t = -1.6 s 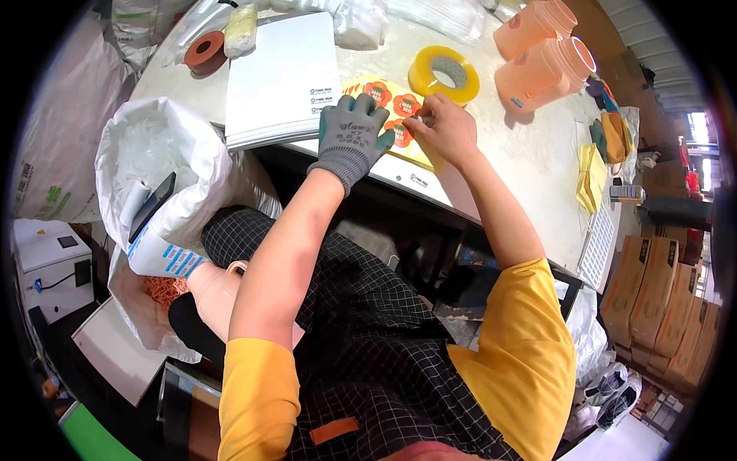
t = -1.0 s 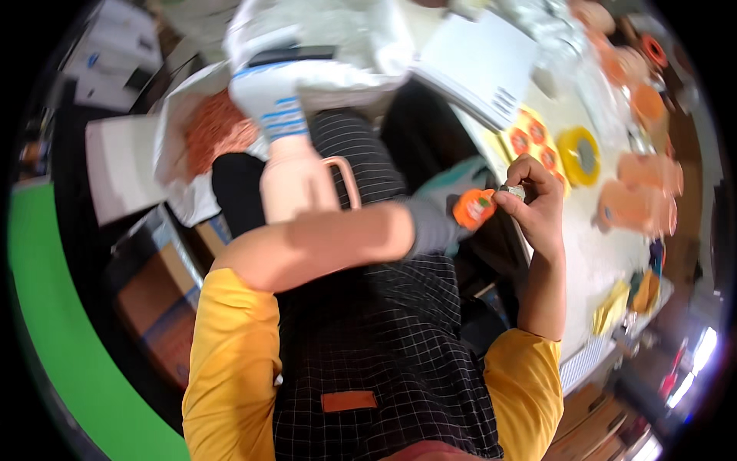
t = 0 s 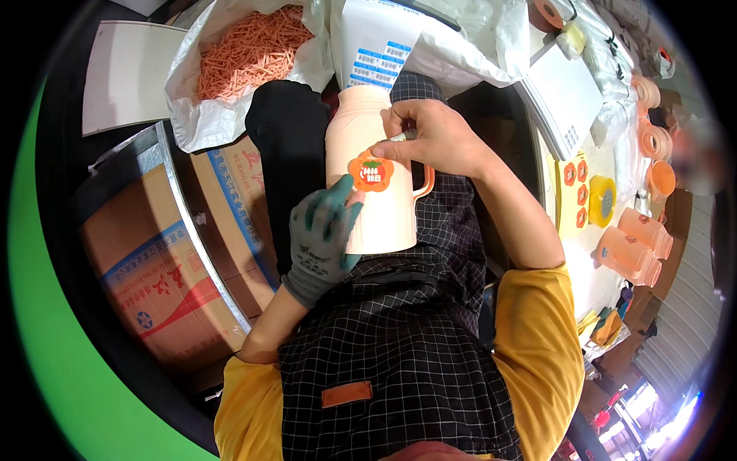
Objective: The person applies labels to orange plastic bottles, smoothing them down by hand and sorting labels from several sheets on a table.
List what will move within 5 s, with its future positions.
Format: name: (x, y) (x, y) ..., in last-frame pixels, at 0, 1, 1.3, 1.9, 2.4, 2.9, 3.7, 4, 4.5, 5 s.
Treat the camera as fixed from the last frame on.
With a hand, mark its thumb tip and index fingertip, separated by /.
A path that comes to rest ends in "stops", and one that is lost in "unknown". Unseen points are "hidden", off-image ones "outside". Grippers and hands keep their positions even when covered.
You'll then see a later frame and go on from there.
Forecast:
peach plastic jug with handle: (371, 173) (379, 179) (375, 182) (428, 197) (458, 211) (608, 287) (623, 268) stops
peach plastic jug with handle: hidden hidden hidden hidden hidden hidden (80, 223) (80, 223) (89, 199) (133, 218)
orange flower sticker: (371, 172) (333, 166) (332, 169) (383, 179) (418, 208) hidden hidden hidden hidden hidden
small knife with wrapped handle: (398, 136) (401, 245) (445, 203) (450, 228) (493, 183) (586, 293) (580, 287) stops
left hand: (354, 225)/(356, 190) (333, 219)/(323, 184) (334, 220)/(327, 184) (370, 231)/(365, 193) (398, 254)/(408, 236) (408, 254)/(431, 222) (332, 187)/(303, 149) (187, 181)/(165, 190) (93, 193)/(73, 207) (140, 222)/(136, 225)
right hand: (377, 153)/(408, 141) (390, 248)/(388, 200) (422, 210)/(422, 166) (439, 262)/(444, 190) (490, 197)/(481, 180) (594, 284)/(597, 292) (559, 240)/(582, 249) (460, 188)/(479, 161) (451, 183)/(472, 160) (443, 177)/(454, 154)

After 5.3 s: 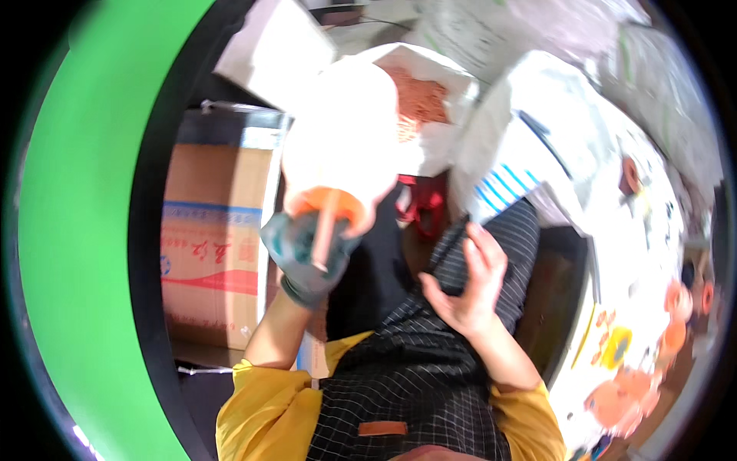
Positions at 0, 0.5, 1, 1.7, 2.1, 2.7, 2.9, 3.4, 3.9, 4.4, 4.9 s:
peach plastic jug with handle: (340, 150) (510, 294) (513, 231) (497, 200) (500, 287) (477, 269) (478, 266) (466, 269) (472, 293) (459, 284) (459, 284)
white strip of blue labels: (510, 175) (510, 175) (510, 175) (510, 175) (510, 175) (510, 175) (510, 175) (510, 175) (538, 111) (501, 172) (521, 152)
translucent plastic ring: hidden hidden hidden hidden hidden (464, 268) (469, 254) (462, 271) hidden hidden hidden
thin peach plastic stick: (324, 230) (420, 317) hidden hidden hidden hidden hidden hidden hidden hidden hidden
left hand: (347, 231)/(340, 216) (424, 312)/(427, 287) (432, 252)/(422, 201) (442, 249)/(419, 195) (466, 313)/(480, 264) (458, 293)/(452, 269) (464, 282)/(462, 254) (446, 260)/(446, 248) (467, 298)/(466, 282) (443, 227)/(452, 212) (510, 170)/(520, 155)
right hand: (431, 271)/(464, 237) (411, 306)/(448, 255) (422, 260)/(440, 197) (563, 156)/(566, 153) (571, 171)/(573, 169) (459, 312)/(475, 285) (452, 303)/(472, 289) (449, 302)/(471, 289) (568, 130)/(556, 123) (513, 231)/(515, 213) (508, 178)/(508, 170)

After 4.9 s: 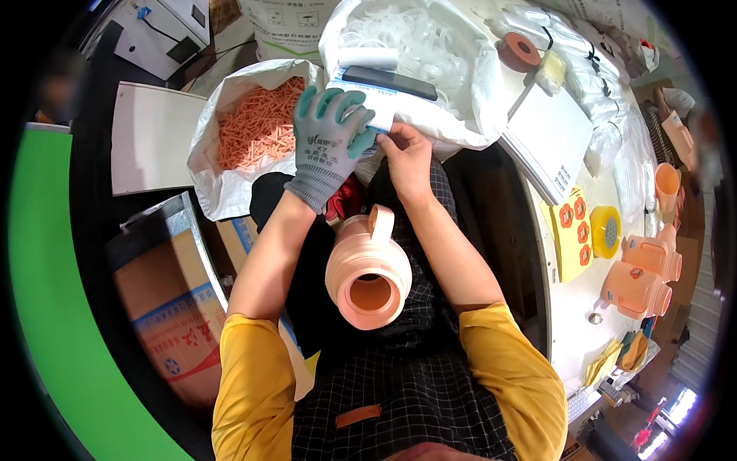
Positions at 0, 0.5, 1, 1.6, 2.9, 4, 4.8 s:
peach plastic jug with handle: (368, 272) (368, 272) (385, 259) (366, 265) (373, 243) (367, 217) (367, 217)
small knife with wrapped handle: (595, 318) (595, 318) (595, 318) (595, 318) (595, 318) (570, 181) hidden
white strip of blue labels: (371, 106) (359, 119) stops
small blue and white label: (375, 130) (334, 192) (336, 245) (319, 250) hidden hidden hidden
small clear logo label: hidden hidden hidden hidden (548, 176) (548, 174) (515, 179)
left hand: (367, 132)/(366, 112) (328, 205)/(323, 200) (325, 263)/(307, 246) (303, 257)/(301, 249) (384, 259)/(371, 222) (526, 218)/(545, 186) (519, 242)/(518, 208)
right hand: (378, 137)/(375, 129) (426, 216)/(421, 202) (418, 327)/(434, 249) (398, 321)/(410, 269) (584, 260)/(602, 266) (561, 185)/(565, 179) (559, 196)/(561, 176)

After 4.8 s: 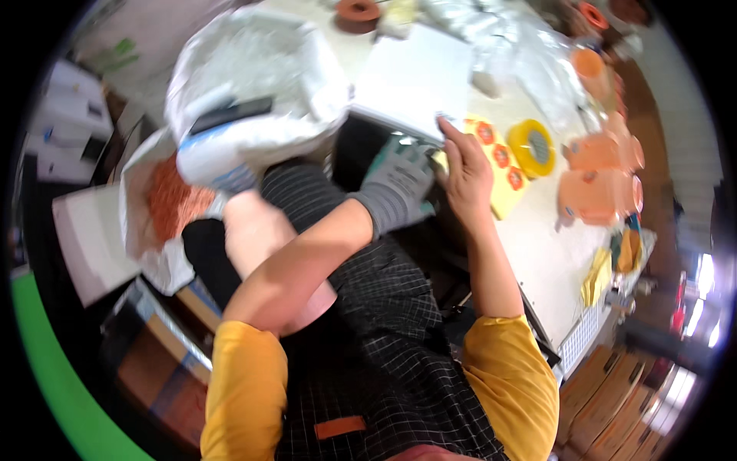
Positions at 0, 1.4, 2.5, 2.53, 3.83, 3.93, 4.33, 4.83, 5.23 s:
peach plastic jug with handle: (265, 248) (275, 265) (276, 277) (274, 276) (280, 252) (280, 252) (263, 275) (269, 268) (273, 265)
orange flower sticker: (482, 161) (482, 161) (482, 161) (482, 161) (477, 176) (426, 184) (263, 276) stops
small knife with wrapped handle: hidden (301, 256) (406, 220) (422, 210) hidden hidden (316, 262) (309, 263) (304, 263)
small clear logo label: (408, 142) (285, 254) hidden hidden hidden hidden hidden hidden hidden
left hand: (433, 205)/(421, 170) (306, 294)/(287, 277) (224, 229)/(220, 216) (222, 224)/(214, 209) (462, 272)/(472, 247) (431, 326)/(434, 296) (330, 322)/(267, 302) (334, 312)/(280, 284) (315, 306)/(278, 283)
right hand: (450, 140)/(443, 118) (302, 266)/(276, 255) (402, 227)/(405, 213) (424, 221)/(427, 208) (473, 207)/(472, 187) (439, 216)/(433, 197) (316, 275)/(288, 270) (319, 276)/(290, 270) (313, 271)/(292, 252)

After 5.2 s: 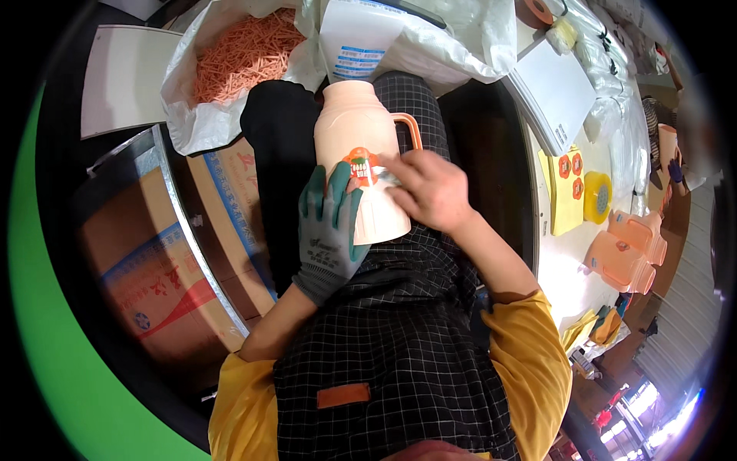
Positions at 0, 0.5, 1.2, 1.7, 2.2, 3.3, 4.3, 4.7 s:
peach plastic jug with handle: (359, 161) (417, 174) (609, 271) (614, 272) (614, 280) (619, 272) stops
peach plastic jug with handle: hidden hidden hidden hidden (185, 201) (146, 171) (289, 173) (365, 180)
orange flower sticker: (359, 168) (389, 185) hidden hidden hidden hidden hidden hidden
small knife with wrapped handle: (386, 176) (500, 173) (561, 242) (575, 261) stops
small blue and white label: hidden (432, 247) (582, 262) (588, 263) hidden hidden hidden hidden
thin peach plastic stick: hidden hidden hidden hidden hidden hidden (296, 272) (342, 186)
left hand: (371, 225)/(353, 182) (378, 241)/(368, 197) (405, 233)/(408, 187) (388, 215)/(396, 187) (390, 215)/(399, 192) (167, 189)/(160, 197) (237, 206)/(234, 181) (350, 204)/(348, 160)
right hand: (394, 188)/(388, 158) (458, 188)/(451, 171) (594, 262)/(599, 275) (562, 257)/(573, 259) (581, 265)/(583, 262) (417, 186)/(426, 157) (324, 157)/(284, 161) (359, 217)/(387, 168)

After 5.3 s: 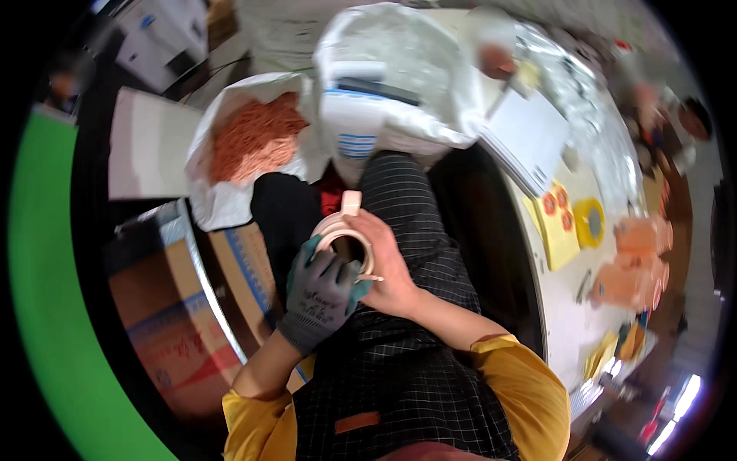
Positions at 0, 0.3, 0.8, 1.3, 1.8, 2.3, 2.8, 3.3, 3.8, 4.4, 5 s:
peach plastic jug with handle: (346, 240) (251, 190) (351, 240) (356, 237) (349, 229) (350, 225) (362, 237) (359, 240) (359, 240) (378, 255) (354, 252)
small blue and white label: hidden hidden hidden hidden hidden hidden hidden hidden (341, 141) (381, 234) (305, 232)
translucent plastic ring: hidden hidden hidden (420, 77) (351, 232) (350, 227) (362, 239) hidden hidden hidden hidden
left hand: (359, 280)/(348, 264) (298, 214)/(227, 194) (378, 269)/(342, 222) (380, 266)/(350, 217) (368, 254)/(346, 239) (348, 240)/(338, 223) (340, 229)/(339, 210) (339, 177)/(301, 138) (336, 146)/(325, 116) (370, 242)/(364, 238) (293, 239)/(293, 237)
right hand: (338, 272)/(348, 219) (276, 220)/(262, 167) (401, 180)/(396, 157) (418, 77)/(420, 71) (372, 262)/(361, 231) (360, 268)/(367, 248) (366, 258)/(374, 236) (385, 173)/(392, 170) (347, 142)/(348, 128) (436, 257)/(420, 251) (390, 317)/(403, 258)

